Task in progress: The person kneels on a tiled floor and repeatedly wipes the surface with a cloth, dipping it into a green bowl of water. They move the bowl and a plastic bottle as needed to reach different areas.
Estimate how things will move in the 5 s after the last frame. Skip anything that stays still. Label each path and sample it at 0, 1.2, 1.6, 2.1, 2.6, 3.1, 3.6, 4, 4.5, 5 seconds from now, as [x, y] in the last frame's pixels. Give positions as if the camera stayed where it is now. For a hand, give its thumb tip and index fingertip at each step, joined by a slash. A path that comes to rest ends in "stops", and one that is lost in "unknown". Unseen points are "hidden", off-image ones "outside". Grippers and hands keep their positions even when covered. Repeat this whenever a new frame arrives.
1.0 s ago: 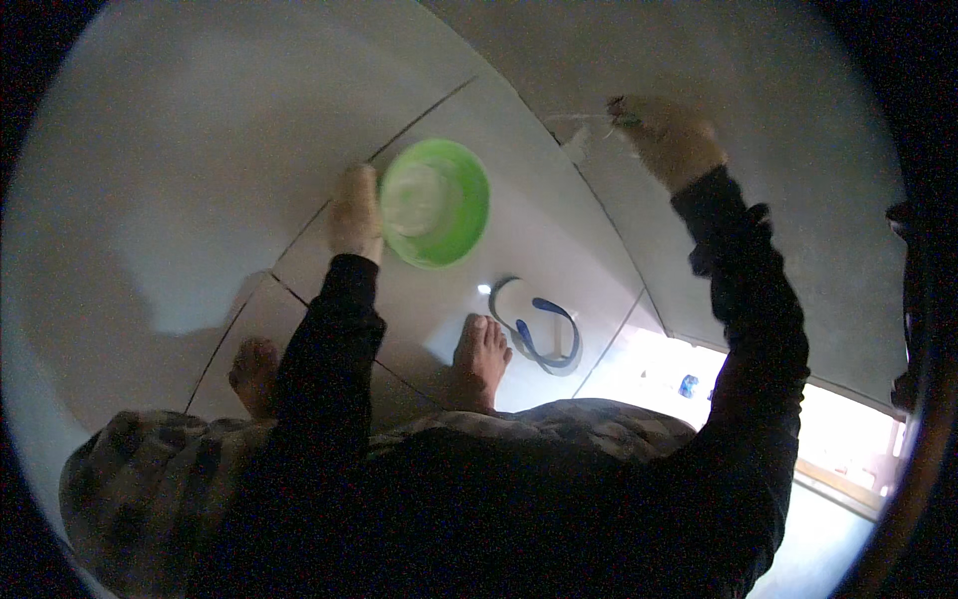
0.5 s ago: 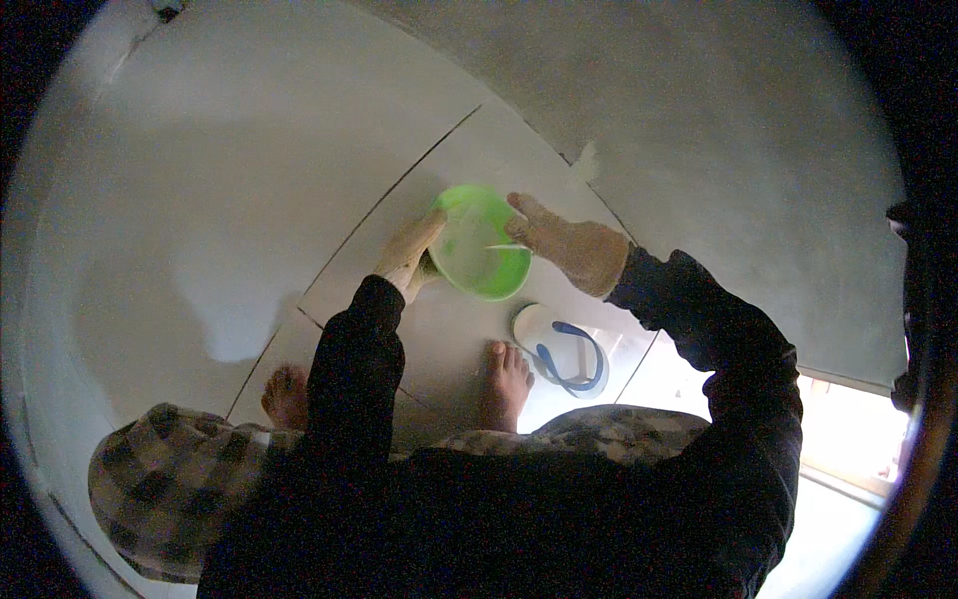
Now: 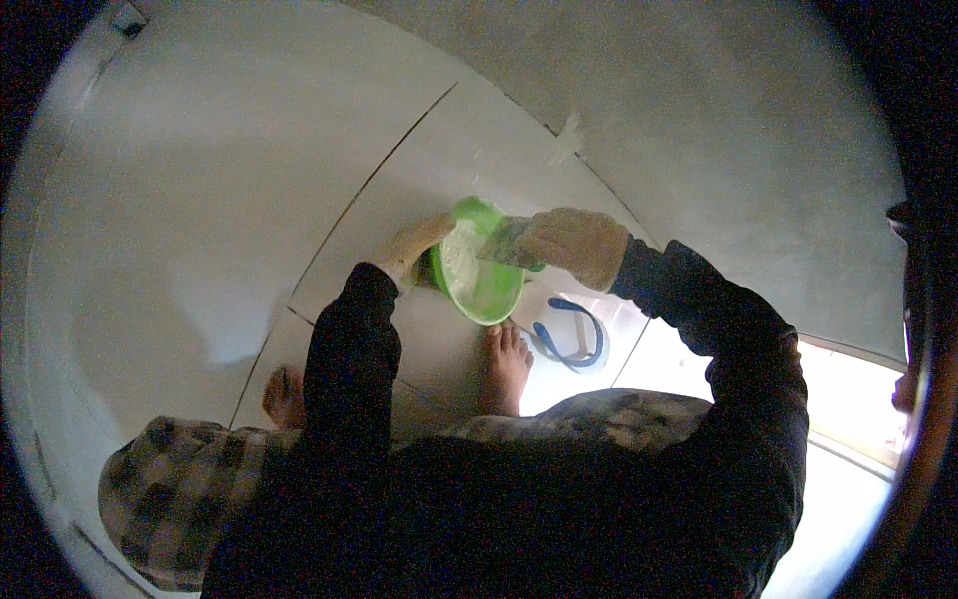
green plastic bowl: [477, 264] [466, 184] [398, 172] [398, 179] [398, 179] [398, 179] [398, 179] [398, 179] [430, 176] [466, 196]
flat metal scraper: [509, 243] [504, 209] [575, 181] [579, 141] [567, 119] [608, 128] [592, 217] [566, 200] [551, 183] [530, 186]
left hand: [443, 224]/[454, 225] [434, 200]/[430, 183] [371, 220]/[351, 203] [351, 230]/[326, 214] [358, 233]/[330, 215] [355, 230]/[330, 214] [340, 226]/[322, 213] [326, 210]/[299, 196] [387, 188]/[378, 177] [446, 237]/[416, 172]
right hand: [542, 260]/[516, 251] [537, 218]/[531, 189] [579, 190]/[575, 168] [584, 142]/[594, 125] [576, 112]/[582, 100] [599, 129]/[626, 132] [609, 217]/[617, 213] [581, 213]/[586, 205] [587, 202]/[575, 183] [540, 190]/[525, 177]

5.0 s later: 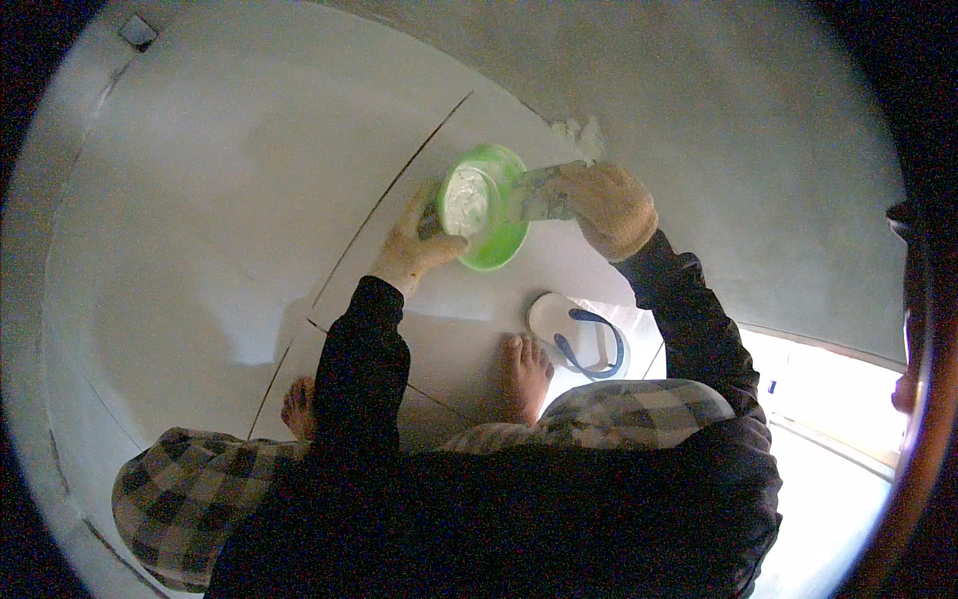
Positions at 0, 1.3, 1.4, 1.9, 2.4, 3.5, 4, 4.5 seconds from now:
green plastic bowl: [484, 207] [374, 174] stops
flat metal scraper: [543, 195] [599, 198] [613, 198] [577, 192] [587, 217] [499, 195] [362, 85] [387, 154]
left hand: [465, 246]/[435, 184] [362, 204]/[345, 196] [338, 214]/[318, 210] [323, 247]/[301, 235] [352, 260]/[312, 254] [475, 193]/[479, 197] [324, 71]/[354, 78] [367, 183]/[386, 174]
right hand: [553, 198]/[539, 187] [612, 217]/[609, 216] [623, 210]/[624, 206] [593, 221]/[583, 200] [601, 238]/[600, 229] [532, 341]/[529, 310] [576, 371]/[574, 330] [381, 195]/[386, 183]

